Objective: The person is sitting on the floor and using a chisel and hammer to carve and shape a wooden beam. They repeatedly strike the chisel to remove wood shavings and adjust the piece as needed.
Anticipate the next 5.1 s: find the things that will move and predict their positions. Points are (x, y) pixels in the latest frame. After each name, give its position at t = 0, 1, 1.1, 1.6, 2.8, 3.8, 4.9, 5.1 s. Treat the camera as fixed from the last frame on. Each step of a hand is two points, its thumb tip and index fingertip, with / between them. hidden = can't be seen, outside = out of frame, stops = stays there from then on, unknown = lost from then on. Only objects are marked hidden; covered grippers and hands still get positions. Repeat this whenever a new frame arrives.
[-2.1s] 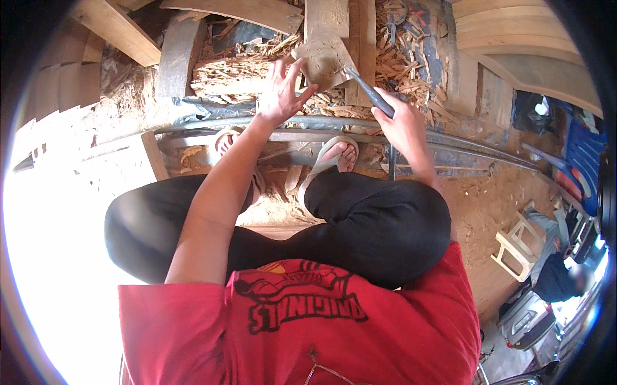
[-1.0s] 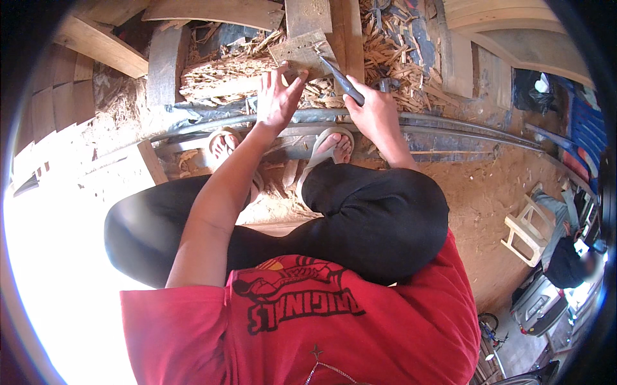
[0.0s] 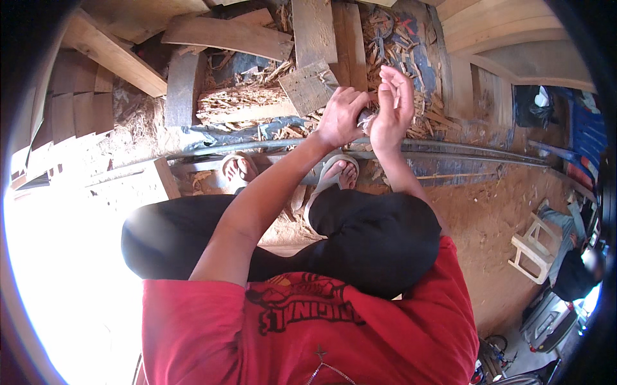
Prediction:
dark-handled chisel: (364, 116) (372, 107) (371, 97) (374, 108) (365, 101) (364, 88) (360, 86) (359, 88)
metal claw hammer: (407, 127) (444, 150) (469, 155) (428, 155) (422, 139) (416, 127) (427, 128) (439, 135)
left hand: (370, 120)/(370, 103) (377, 109)/(371, 99) (377, 102)/(371, 92) (380, 108)/(371, 101) (371, 100)/(364, 93) (369, 87)/(361, 82) (366, 88)/(358, 81) (366, 86)/(357, 79)
right hand: (382, 85)/(383, 68) (426, 177)/(432, 178) (427, 175)/(432, 176) (411, 178)/(420, 177) (415, 169)/(422, 173) (421, 163)/(426, 171) (419, 156)/(423, 155) (417, 156)/(421, 154)

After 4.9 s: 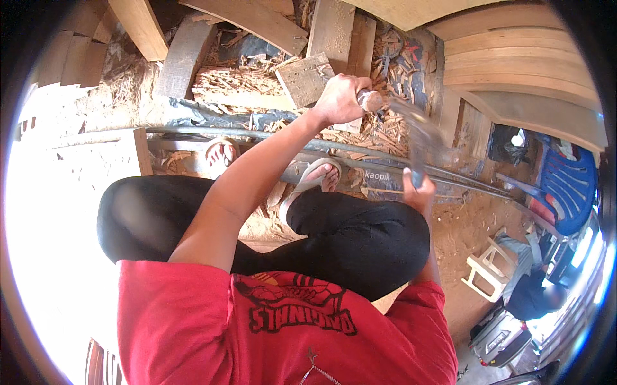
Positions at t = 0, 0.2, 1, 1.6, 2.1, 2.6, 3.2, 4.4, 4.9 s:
dark-handled chisel: (366, 98) (365, 99) (341, 97) (335, 92) (338, 103) (335, 102) (333, 110) (348, 154) (357, 150)
metal claw hammer: (419, 149) (428, 157) (378, 151) (382, 161) stops
short square wooden block: (306, 79) (306, 79) (326, 84) (320, 79) (322, 82) (323, 83) (326, 82) (333, 82) (332, 84)
left hand: (374, 102)/(366, 93) (375, 100)/(365, 91) (327, 108)/(325, 63) (321, 104)/(318, 54) (320, 105)/(320, 56) (315, 103)/(320, 56) (314, 103)/(321, 55) (326, 78)/(327, 70) (321, 82)/(326, 75)
right hand: (404, 172)/(407, 172) (401, 171)/(404, 170) (368, 172)/(382, 164) (341, 109)/(353, 117) (340, 120)/(346, 123) (342, 127)/(345, 129) (335, 134)/(345, 121) (339, 163)/(348, 154) (348, 161)/(363, 149)

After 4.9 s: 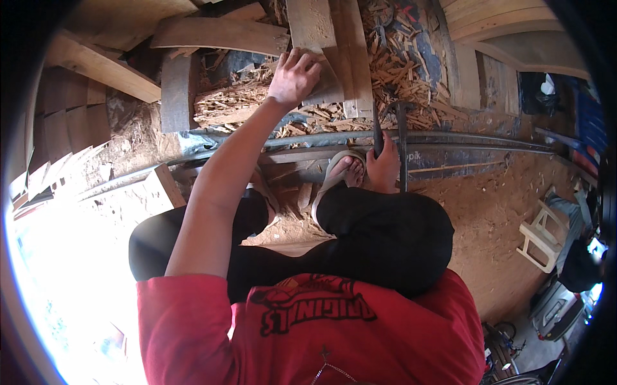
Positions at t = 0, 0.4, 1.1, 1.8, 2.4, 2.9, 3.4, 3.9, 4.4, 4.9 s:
dark-handled chisel: (378, 133) (381, 129) (379, 131) (340, 122) (331, 126) (331, 125) (326, 121) (325, 120) (311, 102) (315, 104)
left hand: (315, 74)/(317, 66) (319, 79)/(301, 44) (300, 106)/(330, 57) (292, 75)/(285, 59) (295, 73)/(289, 63) (294, 74)/(290, 63) (295, 73)/(292, 63) (295, 73)/(292, 60) (333, 148)/(342, 128) (340, 142)/(342, 130)
right hand: (370, 148)/(383, 131) (375, 144)/(387, 127) (373, 148)/(384, 134) (350, 140)/(349, 119) (335, 147)/(337, 125) (336, 147)/(338, 125) (331, 144)/(333, 119) (324, 139)/(326, 120) (353, 123)/(340, 113) (389, 212)/(391, 211)

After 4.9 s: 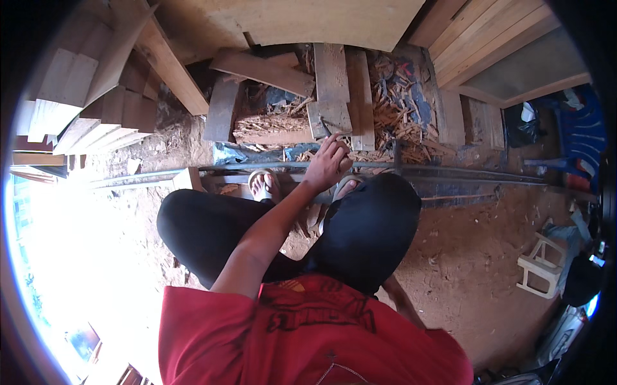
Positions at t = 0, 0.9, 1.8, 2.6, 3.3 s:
dark-handled chisel: (330, 134) (341, 146) (354, 139) (354, 136) (357, 131)
metal claw hammer: (397, 158) (395, 160) (355, 167) (364, 163) (393, 146)
left hand: (347, 163)/(348, 153) (349, 145)/(345, 140) (361, 142)/(354, 133) (361, 138)/(353, 130) (361, 133)/(356, 125)
right hand: (387, 241)/(389, 242) (395, 191)/(402, 191) (369, 192)/(374, 190) (371, 188)/(375, 188) (388, 191)/(393, 192)

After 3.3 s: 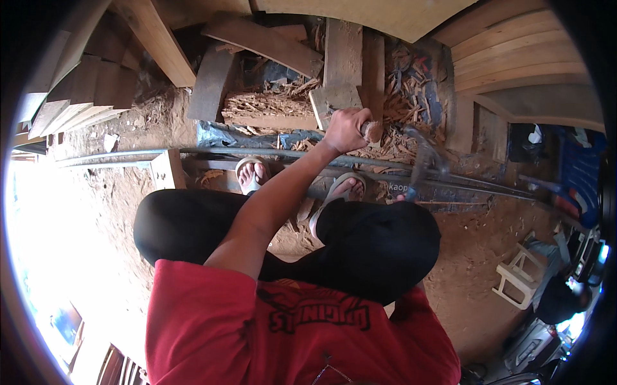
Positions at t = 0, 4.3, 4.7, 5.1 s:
dark-handled chisel: (368, 128) (362, 124) (367, 123) (352, 119)
metal claw hammer: (420, 166) hidden (420, 159) (389, 156)
left hand: (372, 131)/(368, 122) (371, 127)/(364, 121) (372, 125)/(368, 119) (331, 124)/(310, 82)

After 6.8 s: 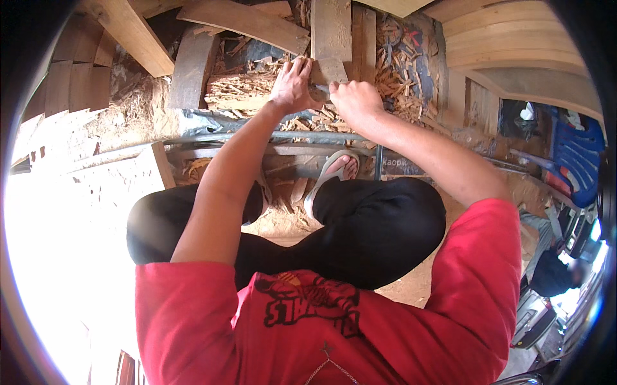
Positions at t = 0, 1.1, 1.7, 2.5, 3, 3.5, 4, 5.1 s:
dark-handled chisel: (326, 90) (368, 102) (351, 73) (339, 77) (373, 65) (398, 101) stops
metal claw hammer: (378, 157) (378, 157) (378, 157) (378, 157) (378, 157) (378, 157) (392, 128) (376, 125)
short square wooden block: (324, 77) (331, 80) (330, 84) (328, 83) (330, 82) (329, 86) (336, 85) (339, 80)
left hand: (322, 103)/(308, 58) (328, 99)/(323, 56) (321, 74)/(311, 54) (317, 77)/(312, 54) (314, 70)/(307, 52) (323, 88)/(304, 59) (334, 107)/(326, 61) (334, 107)/(322, 57)
right hand: (344, 102)/(342, 97) (386, 120)/(379, 108) (347, 92)/(358, 81) (339, 96)/(348, 87) (368, 84)/(378, 73) (383, 145)/(397, 139) (380, 147)/(387, 144) (383, 151)/(391, 131)

